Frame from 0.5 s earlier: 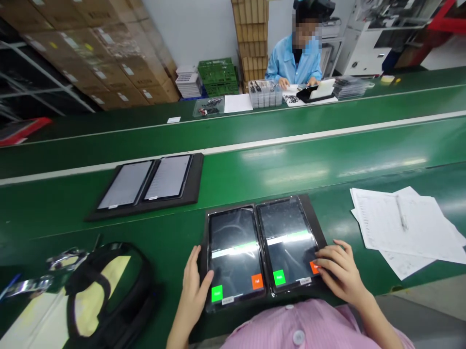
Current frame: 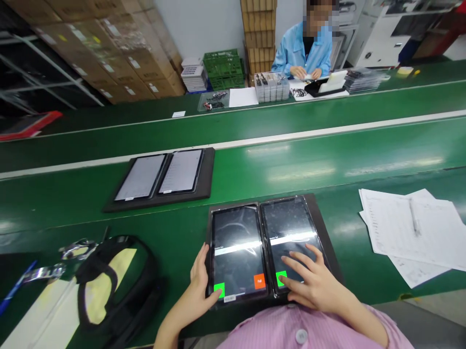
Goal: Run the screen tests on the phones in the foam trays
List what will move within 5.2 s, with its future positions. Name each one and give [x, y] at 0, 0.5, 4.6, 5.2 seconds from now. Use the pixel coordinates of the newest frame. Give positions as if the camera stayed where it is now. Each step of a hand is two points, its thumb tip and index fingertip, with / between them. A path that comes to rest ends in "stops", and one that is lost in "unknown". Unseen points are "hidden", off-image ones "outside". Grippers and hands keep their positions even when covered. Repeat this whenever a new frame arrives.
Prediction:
black foam tray with two tablets: [162, 177] [162, 177] [272, 241] [268, 243]
left hand: [217, 281]/[203, 250] [262, 228]/[260, 211] [199, 268]/[191, 252] [237, 286]/[234, 275]
right hand: [284, 295]/[282, 282] [308, 209]/[305, 204] [340, 267]/[334, 255] [336, 238]/[331, 226]

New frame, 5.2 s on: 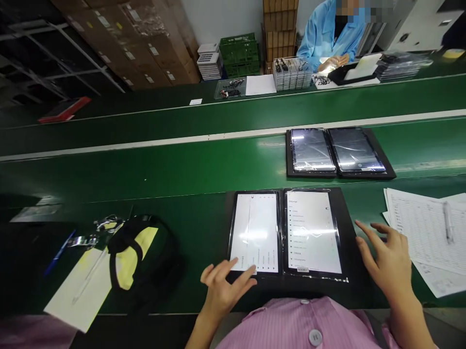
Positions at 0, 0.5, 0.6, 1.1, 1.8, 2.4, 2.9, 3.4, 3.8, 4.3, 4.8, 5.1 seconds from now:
left hand: [249, 272]/[247, 262] [257, 272]/[245, 247] [258, 274]/[241, 245] [256, 271]/[237, 248] [238, 266]/[234, 232] [241, 254]/[232, 222] [281, 219]/[277, 204] [277, 229]/[278, 210] [282, 237]/[281, 214] [278, 228]/[274, 217] [269, 187]/[269, 190] [279, 191]/[277, 195]
right hand: [356, 237]/[350, 223] [308, 250]/[306, 241] [324, 247]/[320, 240] [314, 255]/[309, 243] [318, 246]/[314, 232] [308, 242]/[310, 222] [321, 191]/[311, 188] [329, 195]/[317, 198] [327, 194]/[314, 193] [336, 191]/[320, 198] [332, 190]/[318, 196] [334, 189]/[319, 193]

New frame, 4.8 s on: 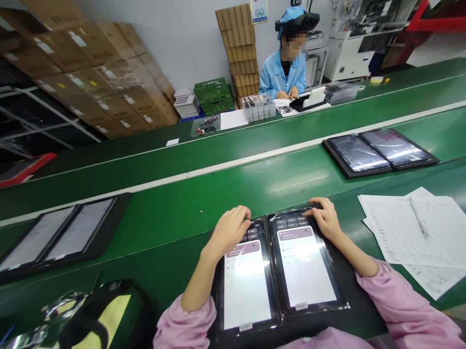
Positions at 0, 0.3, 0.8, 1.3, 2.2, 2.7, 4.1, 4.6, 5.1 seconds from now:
left hand: [252, 219]/[253, 220] [263, 219]/[264, 223] [264, 220]/[264, 220] [261, 223]/[266, 217] [248, 255]/[257, 217] [249, 249]/[259, 220] [258, 252]/[267, 242] [256, 247]/[266, 242] [243, 241]/[266, 240]
right hand: [312, 208]/[302, 215] [314, 207]/[303, 213] [310, 208]/[308, 209] [322, 201]/[306, 204] [297, 234]/[296, 205] [309, 219]/[308, 205] [315, 226]/[319, 226] stops

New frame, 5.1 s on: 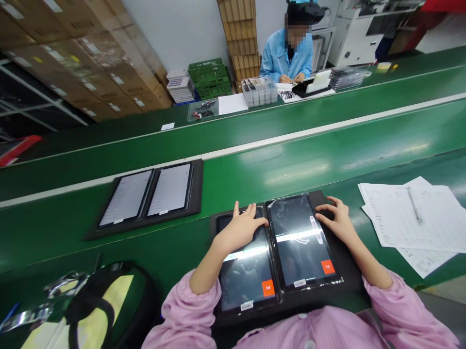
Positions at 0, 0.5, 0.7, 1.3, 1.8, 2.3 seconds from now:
left hand: [244, 225]/[266, 225] [244, 225]/[264, 222] [247, 225]/[264, 221] [261, 223]/[267, 218] [259, 219]/[266, 212] [264, 212]/[269, 202]
right hand: [314, 212]/[316, 211] [314, 213]/[314, 208] [315, 213]/[314, 209] [317, 209]/[315, 204] [317, 229]/[306, 226] [319, 223]/[311, 232]

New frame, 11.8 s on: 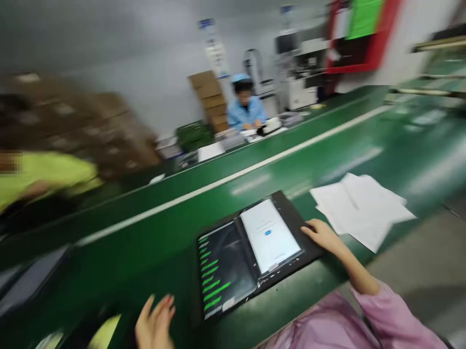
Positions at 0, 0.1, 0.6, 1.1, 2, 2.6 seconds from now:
black foam tray with two tablets: [249, 252] [249, 249] [250, 261] [245, 262] [245, 267] [250, 269]
left hand: [175, 288]/[169, 280] [161, 307]/[155, 295] [178, 287]/[190, 286] [181, 234]/[197, 240] [183, 232]/[196, 240] [178, 236]/[187, 236]
right hand: [299, 227]/[302, 233] [299, 213]/[299, 211] [286, 206]/[285, 204] [272, 205]/[270, 206] [274, 208]/[273, 209] [268, 215]/[267, 213]

